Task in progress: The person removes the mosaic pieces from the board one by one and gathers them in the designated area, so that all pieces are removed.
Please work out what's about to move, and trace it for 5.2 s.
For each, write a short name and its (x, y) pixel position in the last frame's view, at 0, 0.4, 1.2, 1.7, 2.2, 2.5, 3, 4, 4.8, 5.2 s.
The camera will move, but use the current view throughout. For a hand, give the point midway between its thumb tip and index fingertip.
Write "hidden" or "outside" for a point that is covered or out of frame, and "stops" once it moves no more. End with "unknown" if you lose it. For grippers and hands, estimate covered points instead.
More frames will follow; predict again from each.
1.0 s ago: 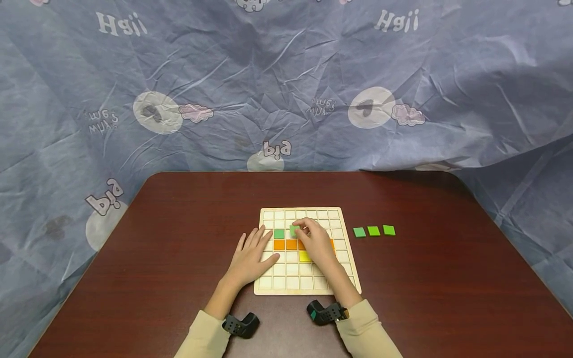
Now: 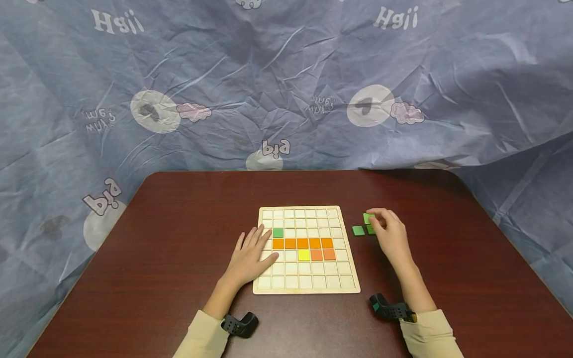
light green square tile: (368, 218) (395, 225) (403, 226) stops
right hand: (375, 215) (404, 220) (410, 224) (410, 224) (411, 223) (413, 223) (411, 221) (359, 221) (326, 225) (322, 225)

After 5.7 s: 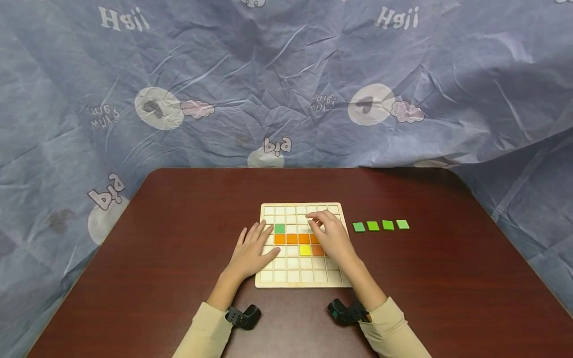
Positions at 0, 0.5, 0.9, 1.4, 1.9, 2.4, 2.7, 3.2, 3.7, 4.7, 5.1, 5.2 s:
teal green square tile: (280, 229) (280, 229) (280, 229) (280, 229) (280, 229) (279, 229) (278, 229) (279, 228) (280, 228) (280, 225) (292, 223) (297, 223)
right hand: (313, 220) (297, 220) (288, 221) (287, 223) (286, 226) (285, 226) (286, 226) (286, 227) (285, 228) (285, 223) (297, 221) (302, 221)

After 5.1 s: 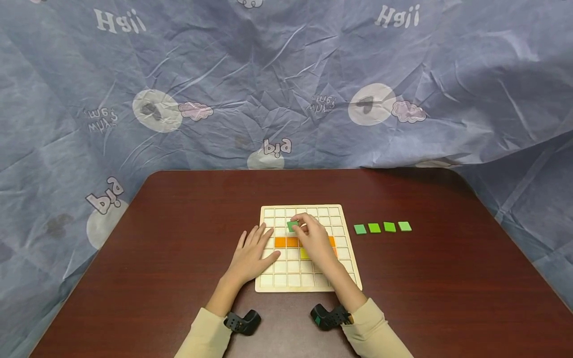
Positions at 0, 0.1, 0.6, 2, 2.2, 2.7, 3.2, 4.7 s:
teal green square tile: (292, 226) (297, 226) (328, 222) (419, 222) stops
right hand: (297, 224) (302, 224) (333, 220) (429, 218) (428, 219) (429, 220) (427, 221) (413, 209)

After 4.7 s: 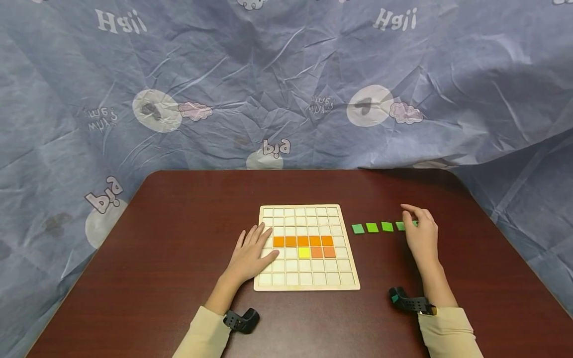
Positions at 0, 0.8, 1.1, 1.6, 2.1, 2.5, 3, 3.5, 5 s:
orange square tile: (327, 241) (327, 241) (327, 241) (327, 241) (327, 241) (327, 241) (328, 241) (331, 239) (363, 239)
right hand: (411, 208) (352, 224) (341, 232) (337, 238) (335, 241) (335, 241) (337, 241) (340, 239) (370, 238)

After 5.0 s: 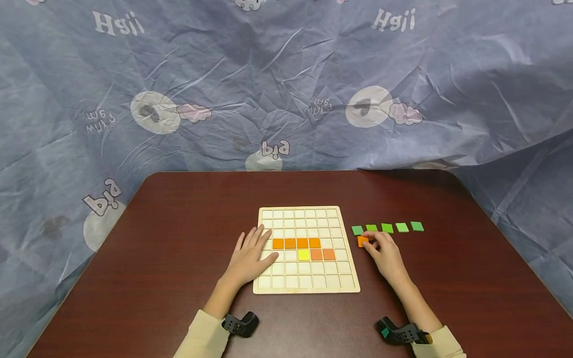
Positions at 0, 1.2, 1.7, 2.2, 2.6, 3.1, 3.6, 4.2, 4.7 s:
right hand: (369, 240) (371, 238) (369, 233) (341, 231) (324, 233) (323, 238) stops

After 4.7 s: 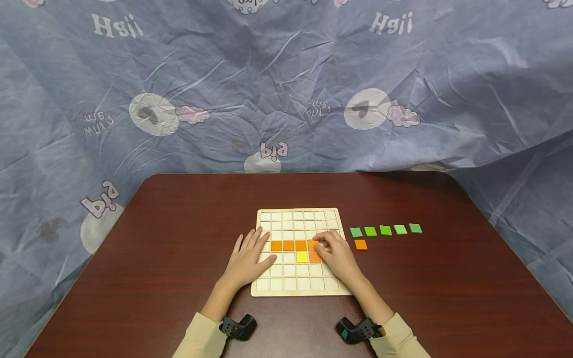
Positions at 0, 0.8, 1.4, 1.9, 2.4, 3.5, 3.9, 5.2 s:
orange square tile: (312, 245) (313, 245) (325, 241) (361, 240) (374, 243) (374, 245) (374, 245) hidden
right hand: (320, 244) (320, 245) (329, 240) (367, 237) (381, 239) (381, 242) (381, 242) (362, 232)

